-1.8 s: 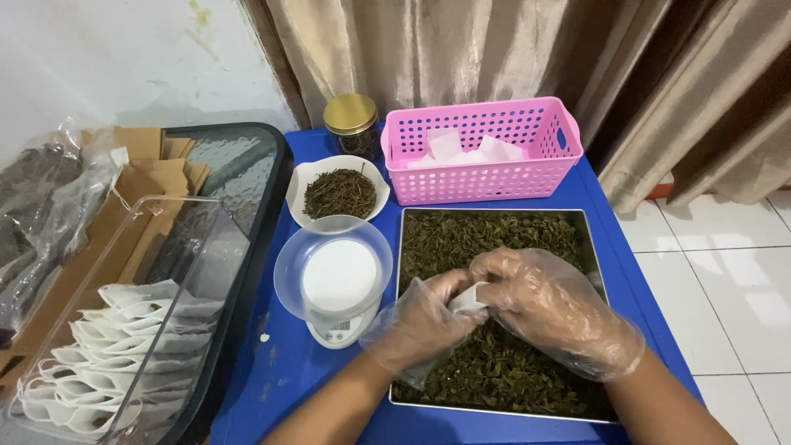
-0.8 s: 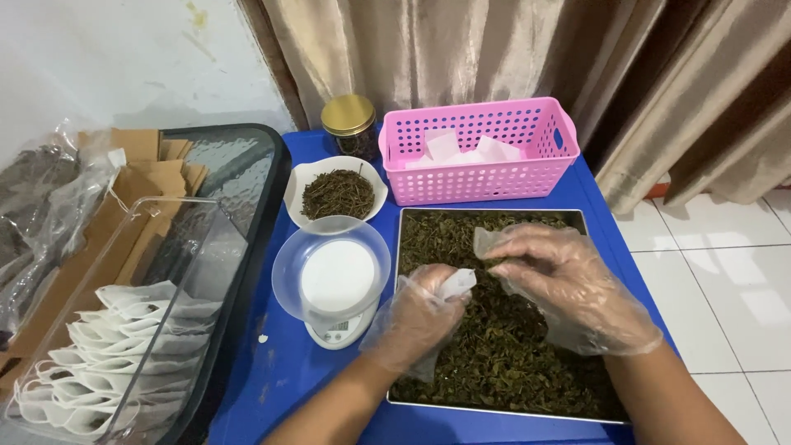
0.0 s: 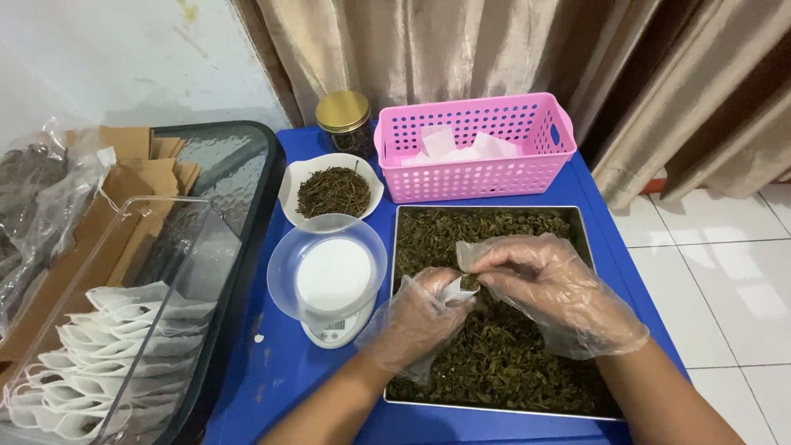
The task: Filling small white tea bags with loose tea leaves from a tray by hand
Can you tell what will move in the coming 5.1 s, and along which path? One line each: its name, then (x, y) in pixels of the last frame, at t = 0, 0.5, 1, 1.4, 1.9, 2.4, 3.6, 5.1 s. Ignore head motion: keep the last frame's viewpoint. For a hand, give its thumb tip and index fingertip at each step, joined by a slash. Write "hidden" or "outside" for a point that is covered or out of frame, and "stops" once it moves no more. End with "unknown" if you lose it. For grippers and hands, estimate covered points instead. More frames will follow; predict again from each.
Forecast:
small white tea bag: (456, 292) (454, 291) (431, 268) (432, 269) (459, 295) (458, 294) (453, 296) (453, 268)
left hand: (470, 303)/(466, 294) (474, 303)/(463, 294) (452, 277)/(447, 271) (456, 283)/(449, 274) (472, 302)/(466, 298) (476, 300)/(471, 295) (476, 303)/(472, 298) (449, 265)/(440, 263)
right hand: (481, 282)/(467, 275) (480, 288)/(463, 283) (479, 344)/(472, 325) (483, 284)/(470, 286) (486, 279)/(474, 268) (478, 283)/(466, 276) (461, 296)/(463, 289) (470, 267)/(462, 254)

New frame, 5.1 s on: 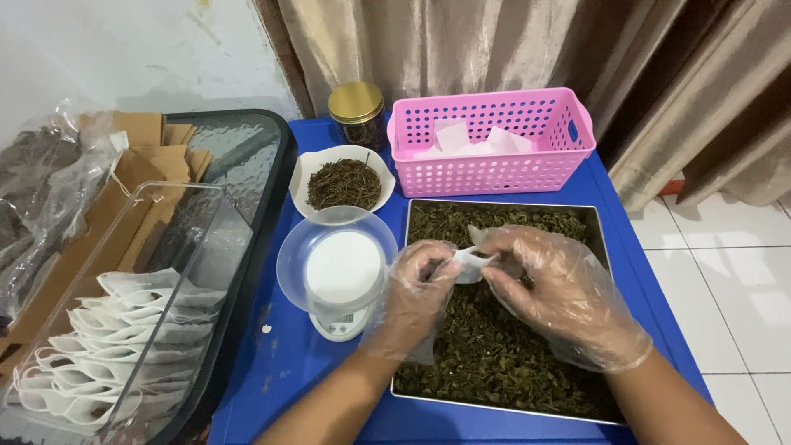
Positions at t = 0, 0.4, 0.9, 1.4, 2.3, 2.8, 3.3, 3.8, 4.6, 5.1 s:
small white tea bag: (468, 266) (470, 267) (471, 267) (469, 275) (469, 282) (469, 284) (440, 261) (457, 272) (466, 283) (449, 266)
left hand: (463, 263)/(453, 260) (465, 264)/(454, 260) (459, 261)/(457, 256) (468, 267)/(461, 263) (473, 276)/(474, 280) (481, 300)/(485, 277) (463, 268)/(454, 254) (474, 283)/(468, 265) (475, 297)/(476, 280) (468, 279)/(466, 261)
right hand: (487, 265)/(479, 251) (489, 265)/(476, 256) (493, 269)/(482, 265) (484, 281)/(475, 273) (473, 305)/(464, 292) (480, 291)/(473, 283) (485, 344)/(469, 305) (491, 261)/(480, 255) (488, 284)/(475, 243) (508, 371)/(511, 347)

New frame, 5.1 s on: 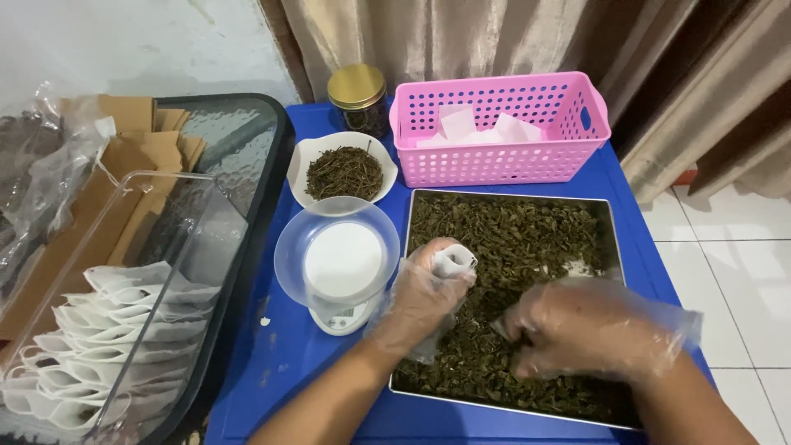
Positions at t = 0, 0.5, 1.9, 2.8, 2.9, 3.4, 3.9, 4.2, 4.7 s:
small white tea bag: (452, 262) (455, 266) (468, 281) (466, 280) (472, 288) (465, 272) (459, 264) (476, 285) (471, 282)
left hand: (473, 275)/(470, 256) (473, 279)/(470, 258) (485, 293)/(482, 268) (487, 291)/(485, 275) (496, 295)/(491, 283) (484, 283)/(480, 265) (480, 274)/(471, 258) (491, 296)/(485, 274) (491, 296)/(486, 275)
right hand: (513, 373)/(516, 348) (497, 332)/(482, 321) (492, 270)/(486, 269) (487, 281)/(480, 277) (484, 277)/(482, 280) (501, 264)/(504, 267) (496, 263)/(496, 265) (500, 274)/(493, 262) (493, 276)/(482, 269)

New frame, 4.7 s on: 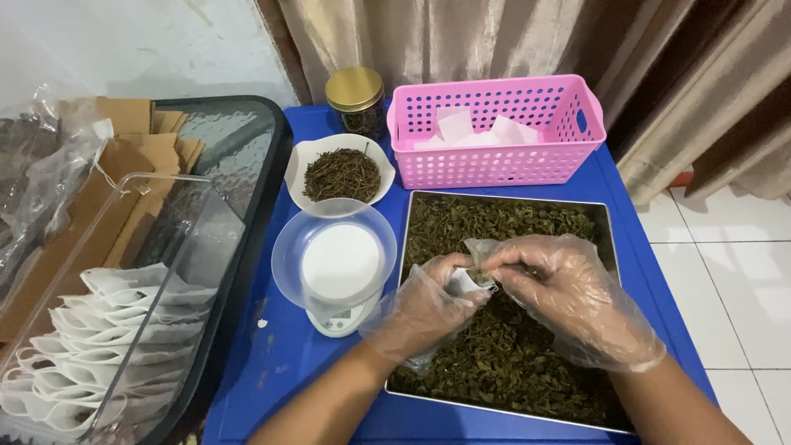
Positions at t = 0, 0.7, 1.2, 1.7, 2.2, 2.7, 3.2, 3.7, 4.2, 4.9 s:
small white tea bag: (467, 283) (462, 277) (474, 269) (463, 257) (465, 273) (465, 267) (461, 273) (466, 290) (471, 274) (476, 271)
left hand: (487, 296)/(482, 275) (484, 284)/(479, 269) (486, 280)/(473, 268) (474, 273)/(466, 258) (476, 281)/(471, 281) (472, 274)/(470, 264) (477, 280)/(479, 255) (465, 271)/(466, 276) (471, 268)/(466, 258) (486, 286)/(476, 262)
right hand: (487, 276)/(477, 269) (482, 279)/(479, 278) (494, 257)/(486, 234) (498, 266)/(486, 251) (486, 273)/(472, 257) (499, 255)/(490, 249) (475, 291)/(462, 269) (476, 298)/(460, 290) (482, 278)/(480, 279) (480, 280)/(486, 274)

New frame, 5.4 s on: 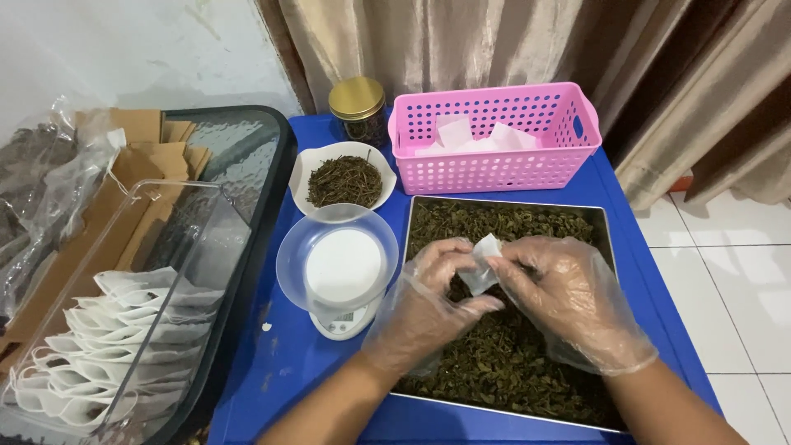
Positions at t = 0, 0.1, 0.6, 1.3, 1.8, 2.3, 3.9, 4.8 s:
small white tea bag: (481, 265) (477, 262) (468, 262) (487, 233) (348, 249) (338, 268) stops
left hand: (503, 299)/(474, 270) (492, 296)/(467, 262) (469, 278)/(468, 247) (477, 349)/(488, 335) (491, 325)/(496, 315) (482, 335)/(485, 326) (464, 325)/(479, 329) (442, 323)/(470, 304)
right hand: (489, 264)/(484, 270) (476, 270)/(463, 271) (480, 263)/(471, 236) (498, 237)/(496, 235) (354, 248)/(342, 239) (347, 246)/(356, 251) (425, 274)/(425, 263) (316, 283)/(337, 258)

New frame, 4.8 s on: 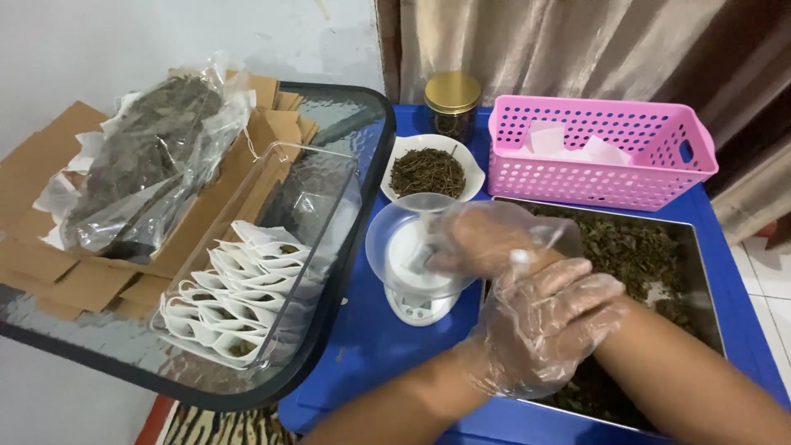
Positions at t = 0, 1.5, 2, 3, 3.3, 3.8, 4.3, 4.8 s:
small white tea bag: (419, 257) (302, 156) (263, 242) hidden hidden hidden hidden hidden
left hand: (588, 322)/(621, 308) (333, 379)/(155, 334) (287, 333)/(145, 295) (270, 331)/(148, 302) (270, 332)/(144, 304) (270, 331)/(148, 303) stops
right hand: (421, 265)/(437, 245) (294, 128)/(276, 121) (247, 226)/(248, 242) (203, 226)/(257, 237) (194, 225)/(247, 222) (153, 241)/(228, 253) (169, 218)/(245, 232) (173, 224)/(259, 245)

